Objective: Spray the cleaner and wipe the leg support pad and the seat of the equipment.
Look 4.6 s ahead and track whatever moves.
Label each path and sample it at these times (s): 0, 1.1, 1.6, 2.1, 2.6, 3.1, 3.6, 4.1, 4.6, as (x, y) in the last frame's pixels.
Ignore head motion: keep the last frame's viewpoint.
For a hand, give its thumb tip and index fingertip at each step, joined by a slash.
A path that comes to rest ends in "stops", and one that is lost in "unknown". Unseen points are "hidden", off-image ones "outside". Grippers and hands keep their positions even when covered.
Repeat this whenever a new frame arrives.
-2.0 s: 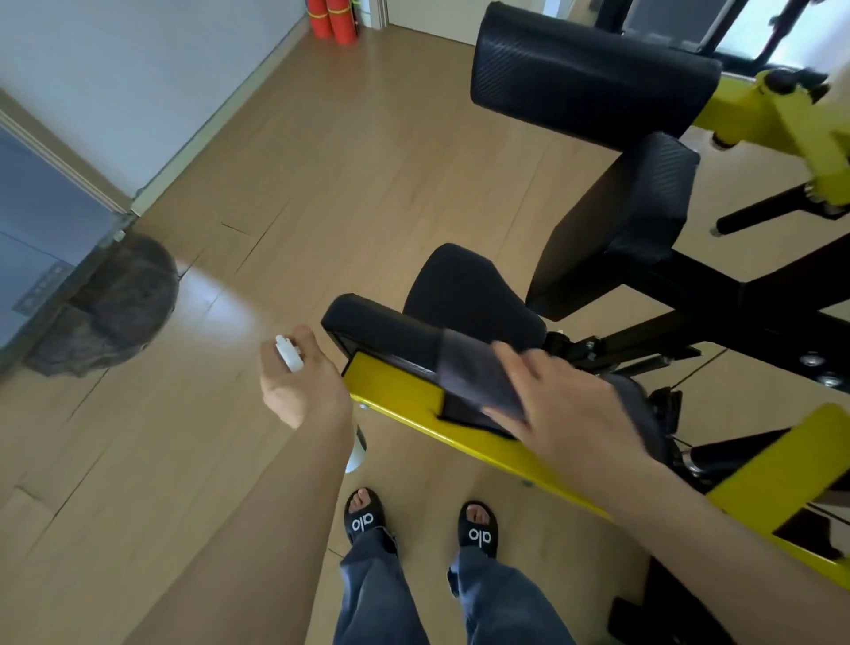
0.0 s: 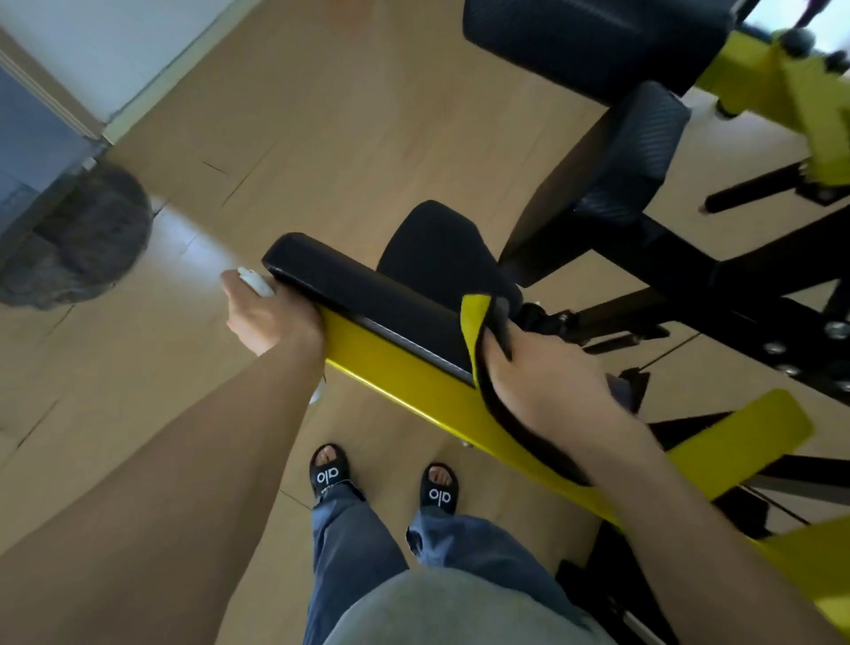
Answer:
white spray bottle: (258, 283) (257, 285) (255, 284) (256, 283) (260, 285) (261, 289) (221, 358) (177, 296) (137, 277)
gray and yellow cleaning cloth: (494, 372) (564, 416) (483, 362) (396, 305) (298, 274) (346, 283) (335, 276) (296, 262) (342, 240)
left hand: (260, 297)/(265, 290) (258, 295)/(258, 286) (254, 291)/(260, 287) (254, 290)/(259, 288) (257, 284)/(263, 290) (256, 286)/(266, 290) (270, 264)/(258, 284) (258, 278)/(246, 272) (220, 242)/(193, 245)
right hand: (475, 331)/(483, 333) (537, 350)/(522, 363) unknown

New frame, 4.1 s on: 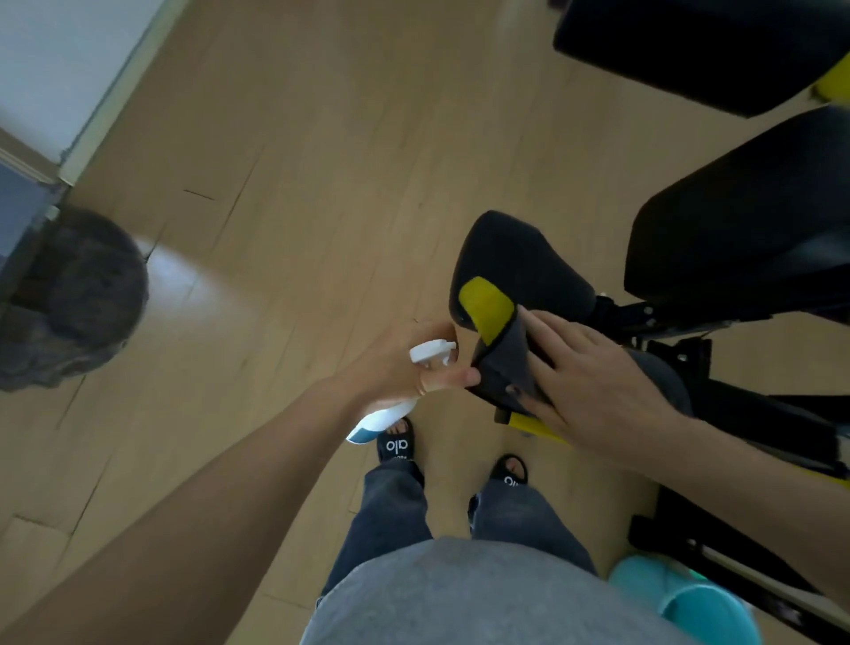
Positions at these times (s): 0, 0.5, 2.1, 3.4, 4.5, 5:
white spray bottle: (392, 410) (341, 397) (585, 259) (758, 332) (808, 302) (821, 301)
gray and yellow cleaning cloth: (505, 348) (529, 310) (750, 389) (794, 410) outside outside
left hand: (477, 375)/(451, 367) (416, 340)/(385, 349) (697, 264)/(649, 271) outside outside outside
right hand: (513, 386)/(505, 338) (471, 371)/(469, 355) (648, 341)/(637, 389) (749, 398)/(799, 416) outside outside

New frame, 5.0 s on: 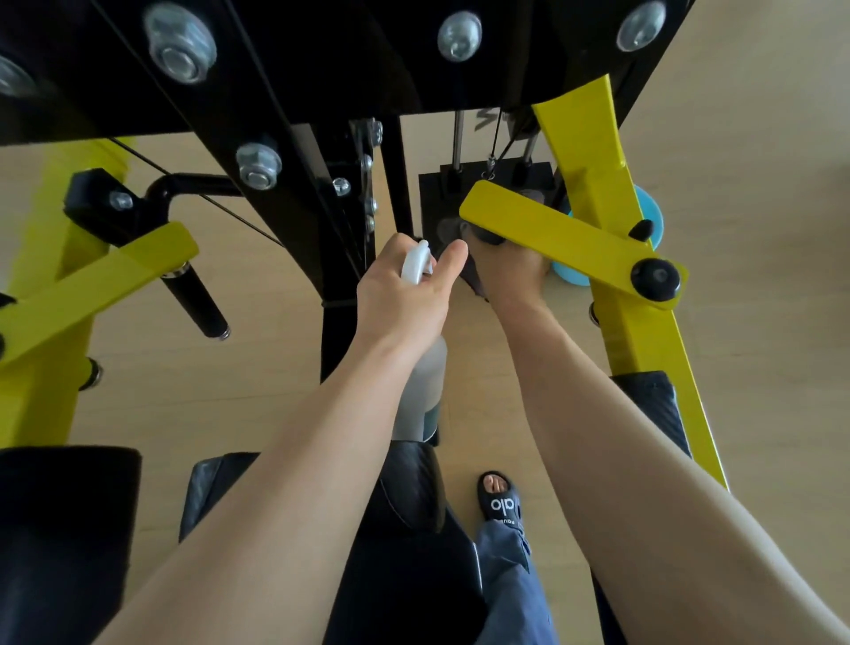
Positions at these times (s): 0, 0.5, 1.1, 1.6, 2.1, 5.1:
white spray bottle: (425, 368) (425, 364) (426, 360) (425, 363) (278, 351) (117, 437)
gray and yellow cleaning cloth: (478, 259) (496, 255) (494, 246) (468, 315) (426, 298) (195, 341)
left hand: (455, 235)/(431, 262) (459, 231)/(432, 255) (461, 231)/(434, 259) (455, 229)/(429, 260) (127, 76)/(189, 183) (112, 317)/(115, 349)
right hand: (467, 220)/(495, 212) (483, 252)/(489, 267) (478, 224)/(480, 246) (458, 296)/(450, 294) (470, 220)/(420, 237) (147, 282)/(167, 279)

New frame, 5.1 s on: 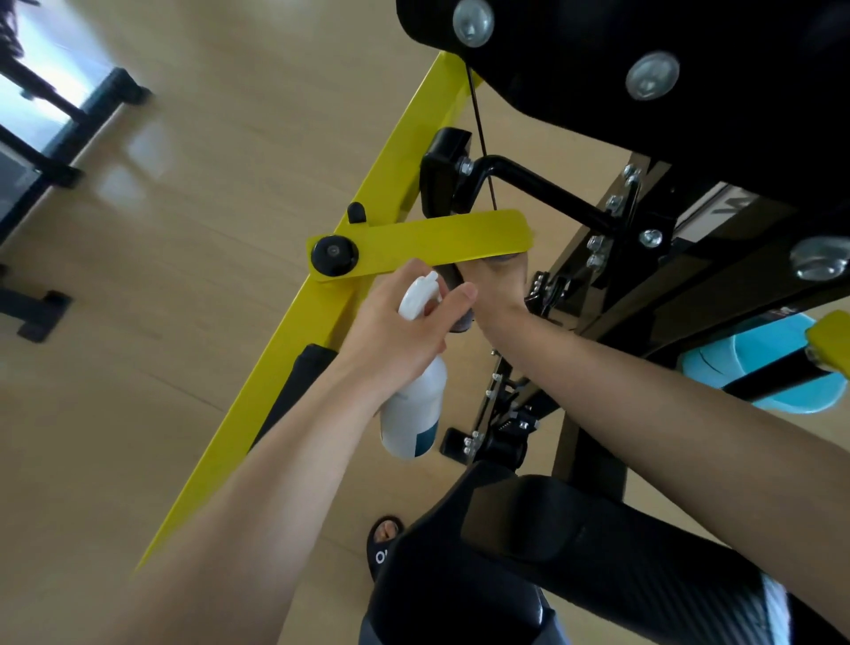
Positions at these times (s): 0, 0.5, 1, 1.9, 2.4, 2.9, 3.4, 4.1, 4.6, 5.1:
white spray bottle: (414, 386) (419, 395) (427, 563) outside outside outside outside outside outside outside
gray and yellow cleaning cloth: (464, 317) (474, 405) (700, 434) outside outside outside (667, 591) (677, 598) (640, 573) (693, 610)
left hand: (467, 281)/(441, 305) (474, 284)/(450, 312) (592, 445)/(526, 462) outside outside outside (461, 580)/(409, 575) (484, 570)/(435, 561) (466, 570)/(429, 579) (469, 562)/(439, 544)
right hand: (452, 245)/(474, 252) (442, 365)/(445, 355) (742, 393)/(779, 375) outside outside (579, 630)/(646, 534) (510, 473)/(538, 519) (514, 528)/(547, 476) outside/(775, 575) (626, 588)/(607, 559)

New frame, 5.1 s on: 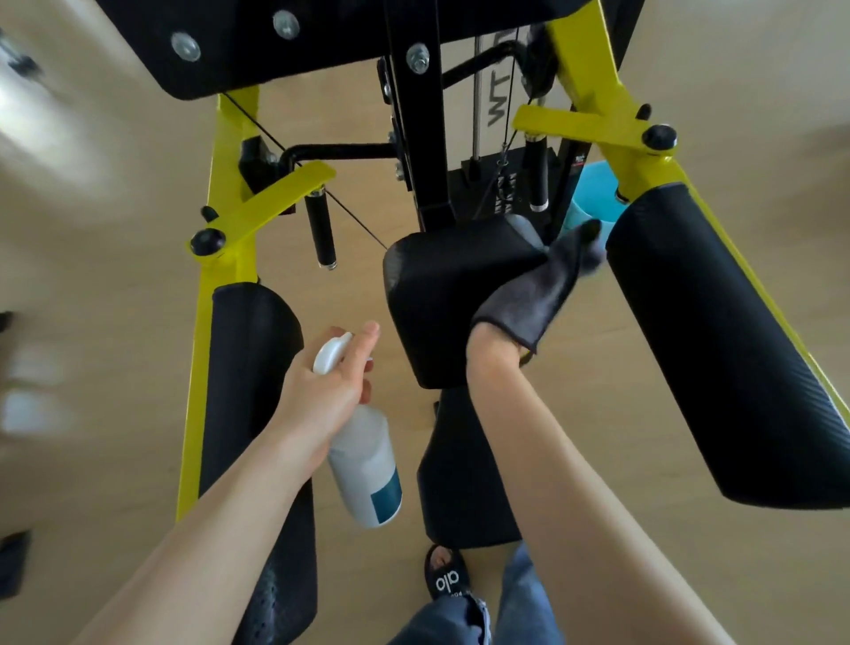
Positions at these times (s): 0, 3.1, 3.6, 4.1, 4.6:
white spray bottle: (359, 446) (356, 426) (352, 429) (376, 441) (417, 422)
gray and yellow cleaning cloth: (538, 293) (533, 264) (421, 301) (456, 380) (488, 322)
left hand: (367, 315)/(367, 344) (365, 301)/(373, 321) (300, 312)/(316, 331) (322, 340)/(339, 353) (365, 307)/(385, 339)
right hand: (495, 305)/(491, 312) (521, 240)/(554, 256) (428, 350)/(392, 327) (502, 377)/(460, 378) (526, 321)/(477, 321)

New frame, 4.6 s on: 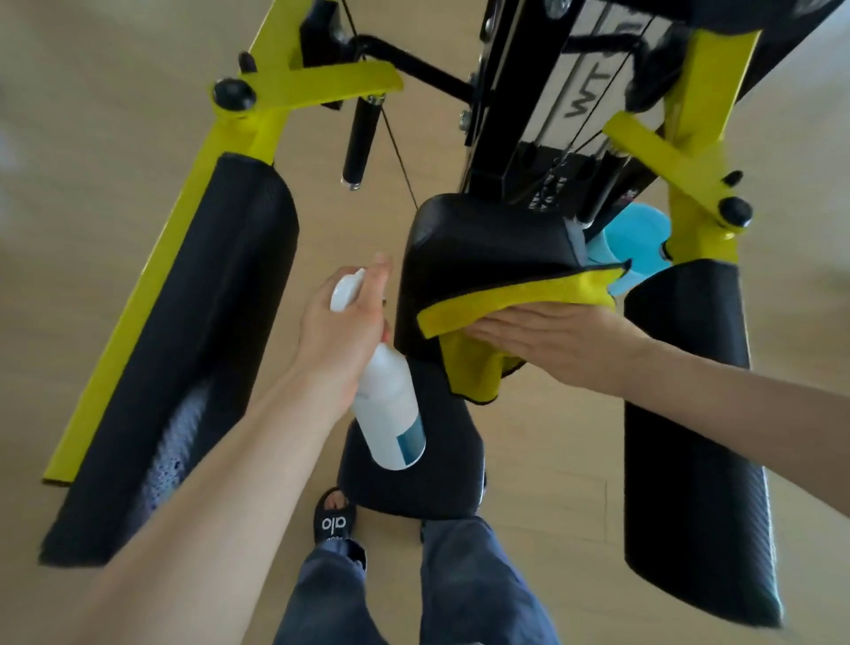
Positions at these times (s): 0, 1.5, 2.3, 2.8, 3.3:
white spray bottle: (382, 388) hidden hidden outside outside
gray and yellow cleaning cloth: (491, 319) hidden hidden (260, 450) (221, 211)

